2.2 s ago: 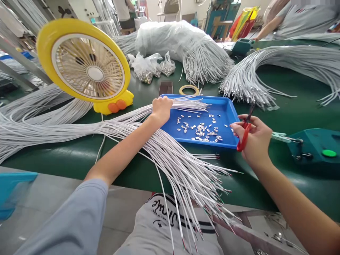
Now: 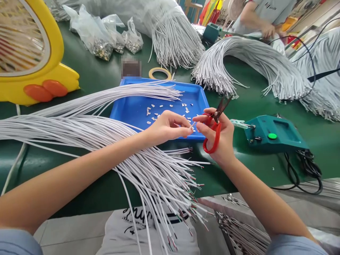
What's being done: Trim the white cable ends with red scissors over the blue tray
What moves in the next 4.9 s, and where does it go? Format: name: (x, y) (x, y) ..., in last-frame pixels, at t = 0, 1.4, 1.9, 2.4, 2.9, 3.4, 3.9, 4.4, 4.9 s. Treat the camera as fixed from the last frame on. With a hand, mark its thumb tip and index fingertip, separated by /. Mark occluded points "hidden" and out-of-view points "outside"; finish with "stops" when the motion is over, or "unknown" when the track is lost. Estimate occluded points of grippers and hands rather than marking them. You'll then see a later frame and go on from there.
red-handled scissors: (215, 125) (217, 128) (219, 124) (213, 126) (200, 129) (196, 130) (196, 131) (212, 125) (211, 129)
white cable: (130, 126) (129, 125) (128, 125) (129, 126) (129, 119) (131, 117) (129, 118) (128, 123) (130, 125)
left hand: (194, 132)/(192, 134) (192, 127)/(189, 133) (193, 133)/(191, 135) (191, 132)/(192, 133) (187, 120)/(189, 124) (186, 122)/(191, 125) (185, 122)/(187, 126) (189, 129)/(189, 133) (190, 132)/(190, 134)
right hand: (195, 124)/(202, 111) (195, 127)/(204, 118) (197, 125)/(207, 113) (194, 128)/(202, 116) (189, 129)/(190, 119) (188, 132)/(185, 121) (186, 132)/(184, 124) (193, 128)/(199, 115) (191, 131)/(198, 119)

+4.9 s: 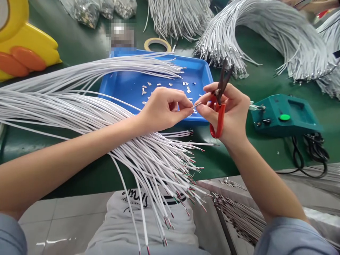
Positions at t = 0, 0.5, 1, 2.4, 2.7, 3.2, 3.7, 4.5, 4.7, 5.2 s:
red-handled scissors: (218, 103) (220, 102) (217, 104) (223, 96) (222, 98) (229, 97) (232, 93) (236, 96) stops
white cable: (120, 101) (120, 102) (121, 101) (119, 101) (120, 100) (94, 84) hidden hidden hidden hidden
left hand: (193, 110)/(192, 113) (192, 111)/(193, 113) (189, 110)/(190, 121) (190, 109)/(189, 115) (200, 115)/(196, 122) (219, 118)/(213, 121) (197, 168)/(189, 169) (127, 63)/(127, 68) (123, 65)/(127, 69) (172, 88)/(169, 99)
right hand: (194, 108)/(203, 91) (194, 110)/(204, 91) (196, 108)/(202, 94) (209, 95)/(215, 81) (215, 89)/(219, 82) (225, 80)/(223, 79) (220, 82)/(228, 74) (226, 81)/(231, 75) stops

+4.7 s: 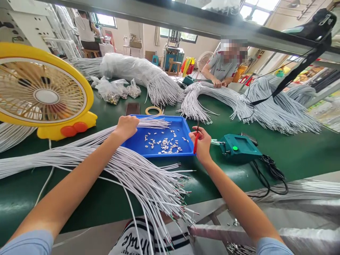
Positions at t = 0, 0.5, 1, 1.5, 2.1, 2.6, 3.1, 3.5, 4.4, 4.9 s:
red-handled scissors: (197, 137) (197, 138) (195, 138) (188, 142) (187, 142) (184, 146) (184, 146) (182, 148) (185, 145) (185, 145)
white cable: hidden (167, 140) (185, 170) (173, 141) (174, 144) stops
left hand: (134, 126)/(135, 127) (162, 138)/(161, 143) (179, 170)/(178, 174) (174, 142)/(174, 147) (175, 146)/(174, 148) (172, 144)/(173, 149) (173, 147)/(172, 152) stops
right hand: (190, 133)/(192, 128) (190, 133)/(192, 129) (187, 134)/(189, 130) (177, 142)/(182, 135) (176, 144)/(180, 137) (174, 146)/(178, 139) (173, 148)/(176, 141) (174, 149)/(175, 141) (174, 147)/(177, 139) (176, 145)/(178, 138)

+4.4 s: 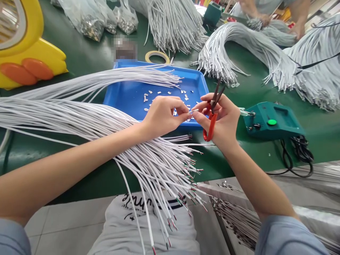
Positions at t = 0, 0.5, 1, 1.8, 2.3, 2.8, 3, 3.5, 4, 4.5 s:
red-handled scissors: (212, 112) (212, 112) (213, 111) (214, 110) (216, 109) (197, 114) (197, 114) (197, 115) (196, 118) (212, 111)
white cable: (190, 113) (191, 112) (191, 112) (192, 114) (192, 108) (187, 99) (188, 102) (189, 102) (188, 107) (190, 102)
left hand: (191, 115)/(187, 117) (191, 115)/(190, 118) (188, 113)/(188, 121) (189, 115)/(190, 120) (192, 112)/(189, 115) (190, 101)/(184, 103) (191, 105)/(185, 107) (190, 106)/(183, 109) (190, 110)/(183, 113) (190, 107)/(189, 110)
right hand: (192, 113)/(200, 101) (195, 111)/(201, 100) (194, 114)/(201, 99) (193, 114)/(200, 101) (197, 109)/(203, 98) (189, 115)/(190, 102) (188, 115)/(188, 103) (187, 116)/(186, 104) (185, 117)/(185, 105) (197, 107)/(201, 97)

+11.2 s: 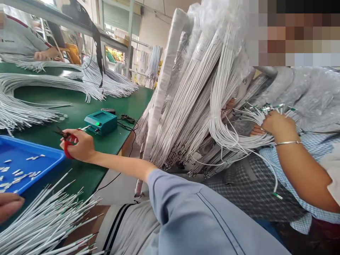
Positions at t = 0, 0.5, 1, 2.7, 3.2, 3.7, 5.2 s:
red-handled scissors: (67, 140) (62, 141) (64, 145) hidden hidden outside outside
right hand: (61, 143)/(61, 132) (57, 143)/(59, 133) (57, 138)/(53, 134) unknown

